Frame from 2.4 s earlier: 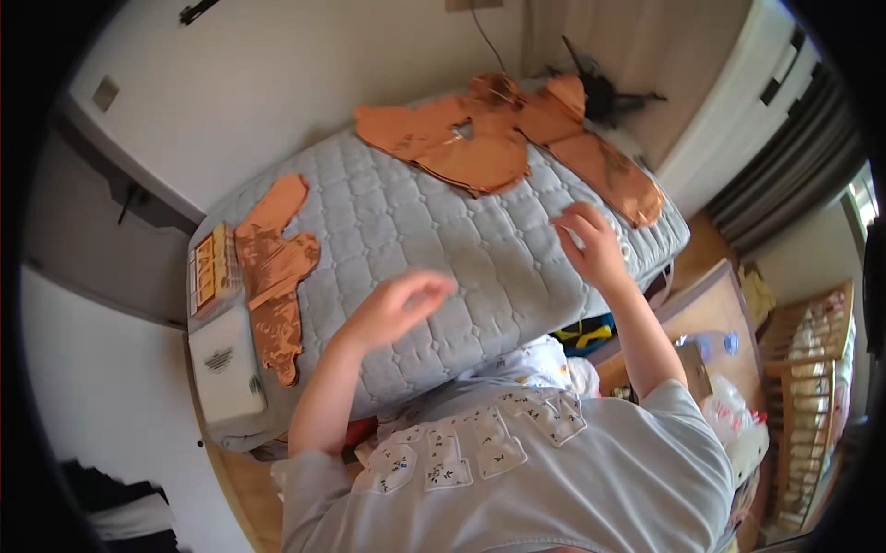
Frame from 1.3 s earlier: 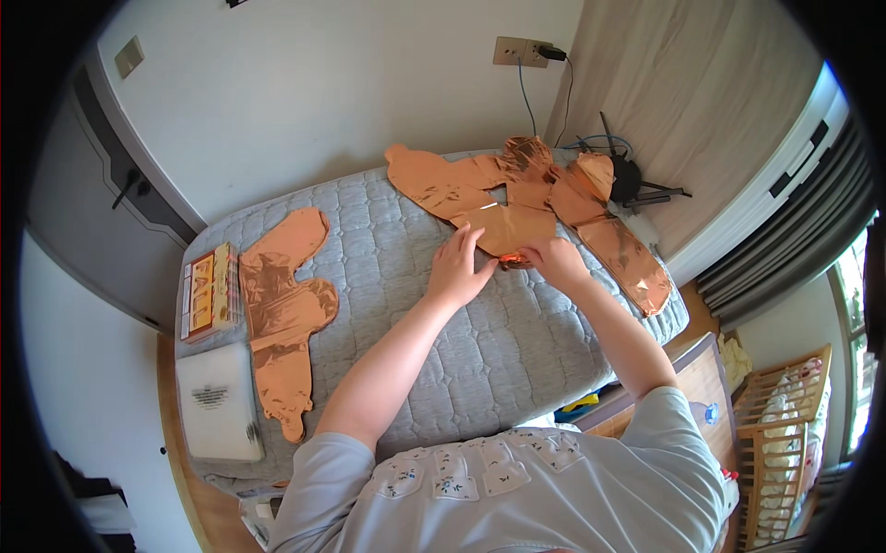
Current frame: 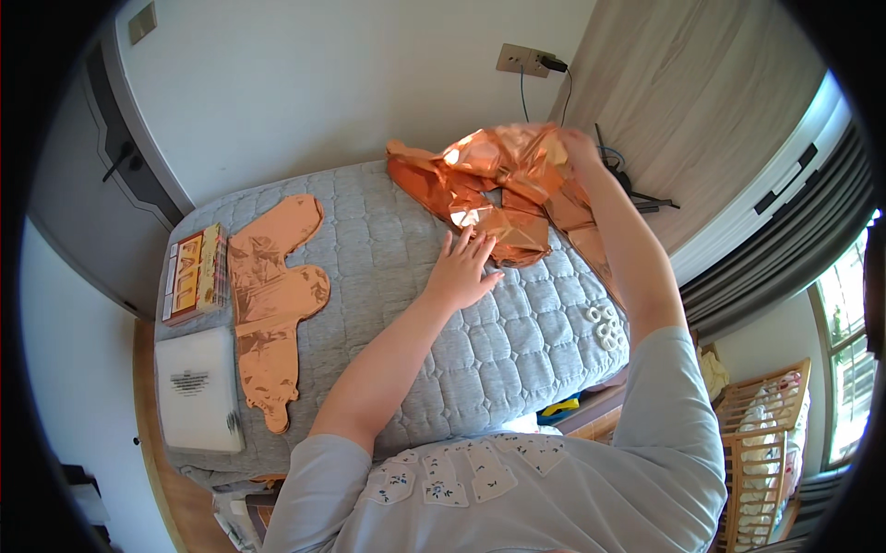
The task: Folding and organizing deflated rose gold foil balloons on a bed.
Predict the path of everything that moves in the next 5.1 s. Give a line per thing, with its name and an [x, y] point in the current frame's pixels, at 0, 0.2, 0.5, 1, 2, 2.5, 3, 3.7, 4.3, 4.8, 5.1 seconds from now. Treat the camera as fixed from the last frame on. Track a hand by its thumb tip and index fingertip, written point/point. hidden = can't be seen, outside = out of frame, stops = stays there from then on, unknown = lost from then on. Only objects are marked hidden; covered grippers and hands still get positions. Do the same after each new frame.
rose gold letter A balloon: [491, 159] [531, 141] [602, 65] [648, 206] [424, 360] [386, 357] [357, 371] [357, 361] stops
rose gold letter F balloon: [273, 297] [273, 297] [273, 297] [273, 297] [273, 297] [273, 297] [273, 297] [266, 293] [271, 288] [290, 260] [367, 140]
left hand: [502, 275]/[493, 236] [504, 275]/[495, 234] [498, 270]/[488, 229] [527, 275]/[493, 200] [378, 357]/[355, 303] [352, 370]/[332, 332] [321, 418]/[288, 398] [288, 418]/[264, 405] [291, 414]/[270, 407] [292, 412]/[274, 406] [298, 410]/[275, 406]
right hand: [559, 128]/[558, 133] [591, 84]/[593, 91] [672, 25]/[677, 32] [657, 313]/[648, 307] [445, 247]/[437, 222] [419, 346]/[416, 300] [340, 377]/[325, 344] [278, 413]/[280, 405] [262, 376]/[275, 371] [312, 224]/[305, 231] [421, 86]/[443, 83]

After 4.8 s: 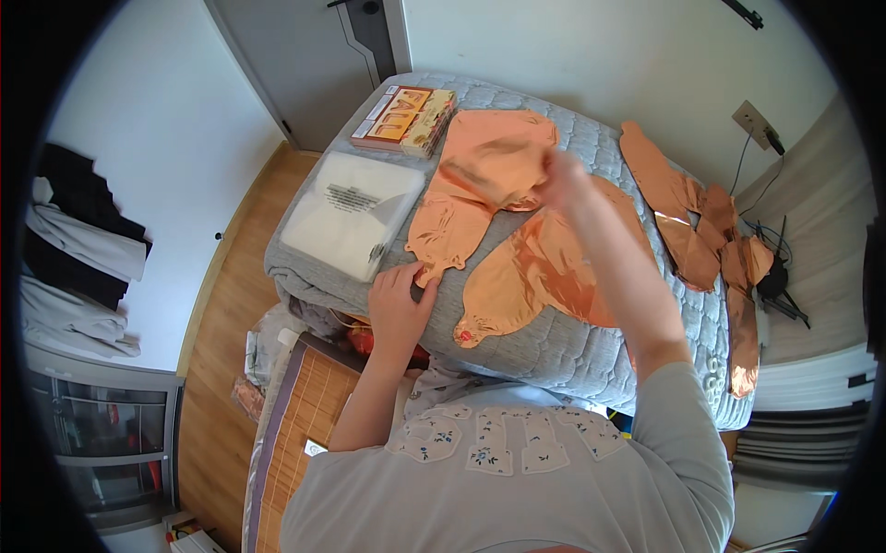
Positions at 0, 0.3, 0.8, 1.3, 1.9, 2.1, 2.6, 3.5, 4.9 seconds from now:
rose gold letter F balloon: [501, 159] [628, 107] [682, 175] [612, 274] [598, 263] [605, 261] [609, 305] stops
left hand: [440, 278]/[427, 263] [447, 280]/[428, 262] [438, 277]/[420, 260] [529, 330]/[537, 303] [557, 337]/[571, 312] [559, 338]/[573, 310] [558, 348]/[587, 325] [728, 376]/[733, 369] [746, 246]/[733, 259]
right hand: [551, 141]/[538, 143] [701, 98]/[716, 106] [664, 250]/[679, 255] [576, 377]/[575, 353] [580, 344]/[593, 318] [582, 343]/[597, 316] [731, 407]/[740, 387] [744, 381]/[745, 382] [739, 381]/[753, 370]

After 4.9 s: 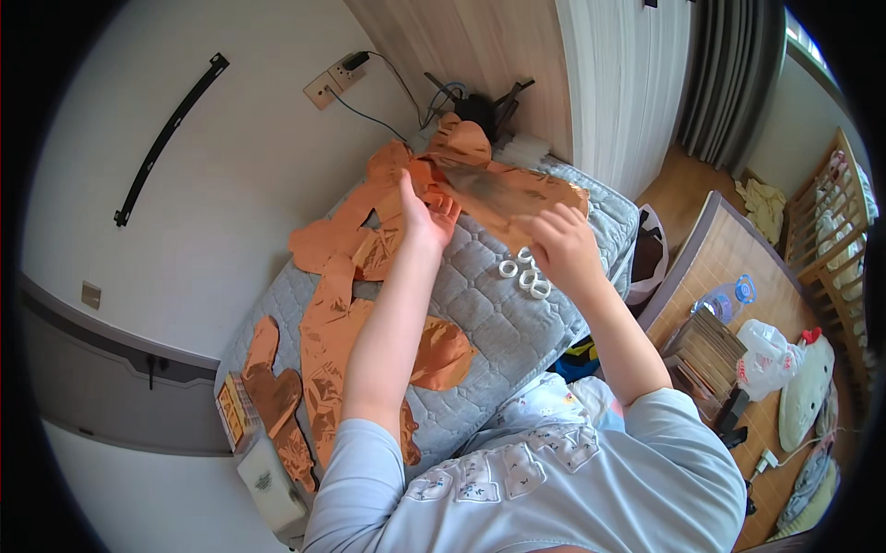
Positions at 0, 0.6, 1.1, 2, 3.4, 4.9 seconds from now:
rose gold letter T balloon: [491, 194] [444, 235] [305, 263] [298, 293] [310, 287] [370, 491]
left hand: [410, 170]/[434, 179] [385, 157]/[381, 142] [213, 339]/[176, 296] [242, 351]/[230, 335] [235, 347]/[241, 337] [379, 525]/[350, 476]
right hand: [537, 241]/[523, 222] [503, 362]/[485, 344] [375, 212]/[328, 243] [303, 204]/[294, 197] [317, 186]/[307, 174] [389, 450]/[376, 482]

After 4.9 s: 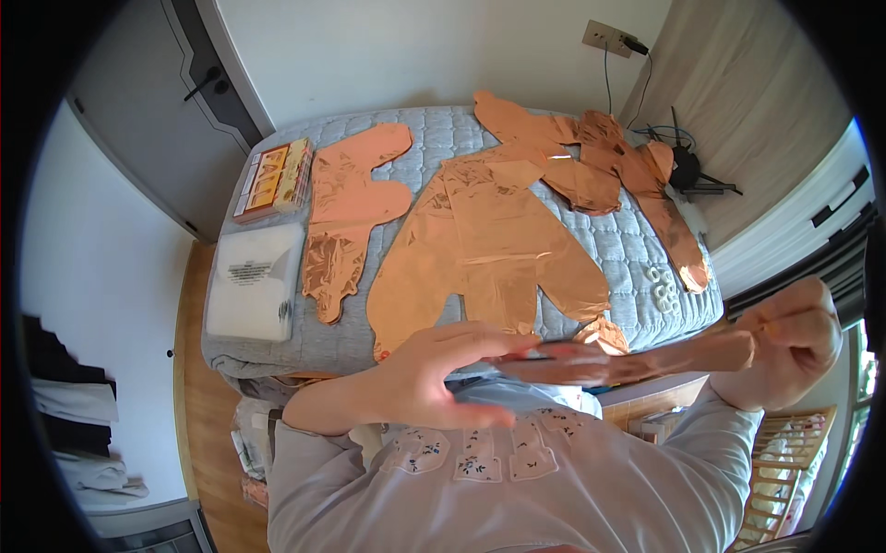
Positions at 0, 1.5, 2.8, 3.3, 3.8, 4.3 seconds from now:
rose gold letter T balloon: [609, 362] [648, 303] [512, 238] [488, 230] stops
left hand: [501, 416]/[527, 339] [484, 298]/[480, 277] [447, 182]/[445, 181] [442, 173]/[442, 170] [438, 165]/[436, 163] [439, 165]/[437, 164]
right hand: [751, 320]/[760, 333] [758, 268]/[769, 243] [610, 142]/[611, 133] [545, 148]/[543, 142] [536, 140]/[534, 137] [532, 142]/[536, 134]

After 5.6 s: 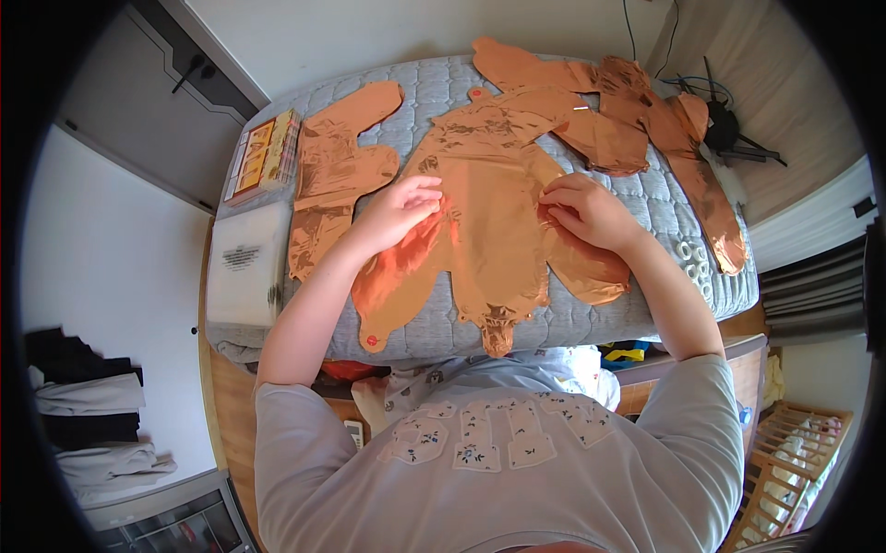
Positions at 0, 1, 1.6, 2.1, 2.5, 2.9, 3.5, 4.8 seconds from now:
left hand: [435, 204]/[439, 184] [436, 196]/[433, 172] [453, 192]/[448, 163] [457, 195]/[446, 156] [459, 195]/[452, 159] [460, 200]/[445, 158] [484, 235]/[471, 171] [492, 233]/[477, 170]
right hand: [557, 213]/[549, 204] [565, 215]/[545, 207] [558, 227]/[544, 215] [557, 222]/[544, 209] [560, 223]/[544, 213] [558, 224]/[544, 212] [560, 224]/[543, 214] [497, 104]/[527, 79]

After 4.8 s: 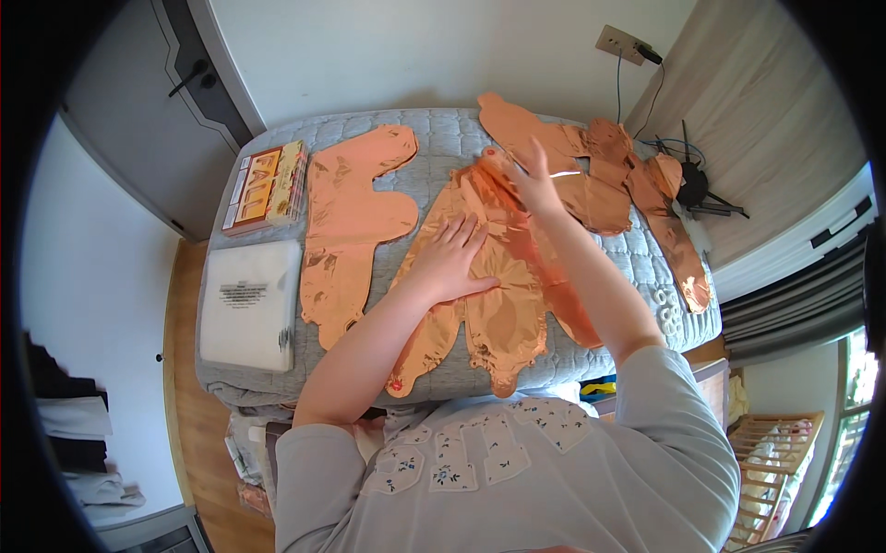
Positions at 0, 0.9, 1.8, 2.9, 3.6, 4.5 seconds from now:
rose gold letter A balloon: [443, 311] [484, 295] [478, 287] [468, 285] [455, 280] [445, 279]
rose gold letter T balloon: [505, 249] [513, 258] [496, 229] [487, 232] [481, 245] [473, 239]
left hand: [495, 284]/[481, 224] [491, 284]/[481, 223] [466, 274]/[481, 226] [456, 259]/[478, 223] [513, 194]/[513, 181] [511, 198]/[504, 160]
right hand: [505, 164]/[530, 140] [583, 281]/[580, 274] [517, 244]/[514, 214] unknown

